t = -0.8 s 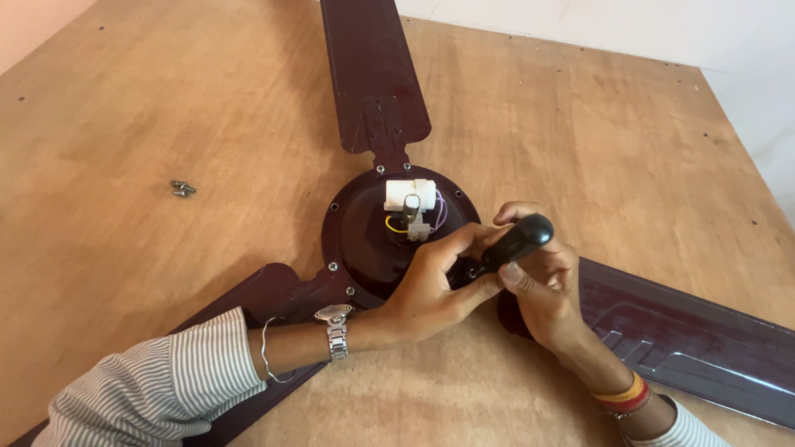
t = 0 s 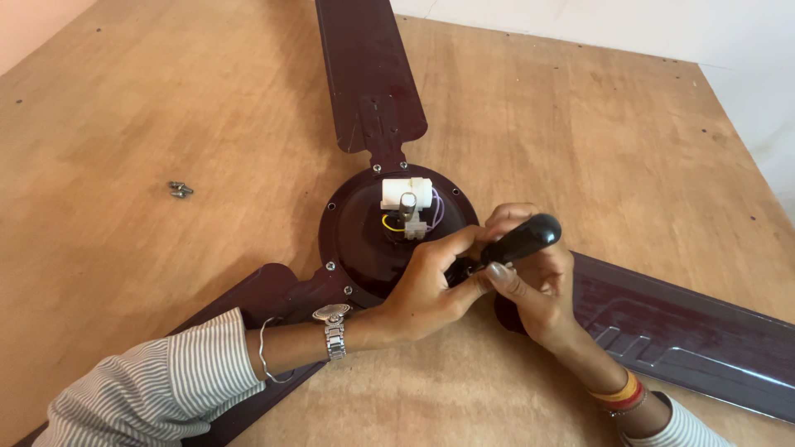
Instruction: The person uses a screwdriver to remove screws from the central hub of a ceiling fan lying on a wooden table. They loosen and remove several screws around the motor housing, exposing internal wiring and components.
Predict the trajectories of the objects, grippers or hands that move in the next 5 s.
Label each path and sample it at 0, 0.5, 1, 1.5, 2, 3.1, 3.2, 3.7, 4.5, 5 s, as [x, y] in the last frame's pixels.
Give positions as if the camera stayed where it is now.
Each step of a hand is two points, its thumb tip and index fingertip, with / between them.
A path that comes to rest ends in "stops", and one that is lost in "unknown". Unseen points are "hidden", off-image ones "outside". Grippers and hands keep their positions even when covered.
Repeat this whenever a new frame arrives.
black-handled screwdriver: [517, 242] [523, 244] [514, 239] [507, 231] [513, 239] [527, 231] [522, 234] [518, 230] [516, 226] [543, 201]
small silver screw: [471, 268] [472, 269] [471, 268] hidden hidden hidden hidden hidden [486, 321] [486, 321]
left hand: [503, 279]/[500, 244] [508, 279]/[509, 239] [506, 276]/[502, 242] [501, 266]/[497, 237] [508, 274]/[497, 243] [493, 261]/[509, 237] [488, 263]/[506, 226] [499, 266]/[507, 235] [509, 272]/[512, 244] [457, 269]/[496, 223]
right hand: [488, 266]/[487, 233] [495, 263]/[499, 231] [497, 262]/[496, 232] [500, 254]/[495, 225] [520, 251]/[508, 228] [514, 253]/[495, 236] [504, 257]/[494, 233] [513, 253]/[493, 232] [527, 246]/[493, 240] [542, 212]/[532, 200]

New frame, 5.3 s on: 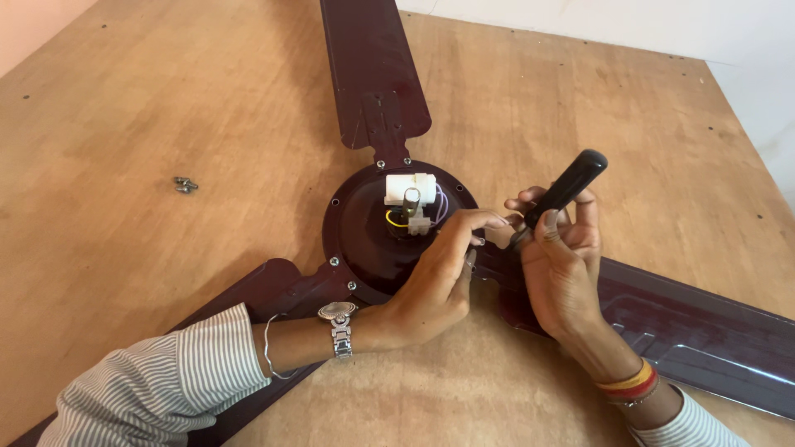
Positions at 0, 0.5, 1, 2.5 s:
black-handled screwdriver: [558, 196] [553, 208] [510, 227] [504, 213]
left hand: [463, 264]/[500, 219] [468, 260]/[502, 222] [457, 265]/[484, 220] [509, 233]/[516, 200]
right hand: [545, 214]/[560, 185] [532, 222]/[559, 185] [501, 238]/[515, 217] [537, 204]/[546, 169]

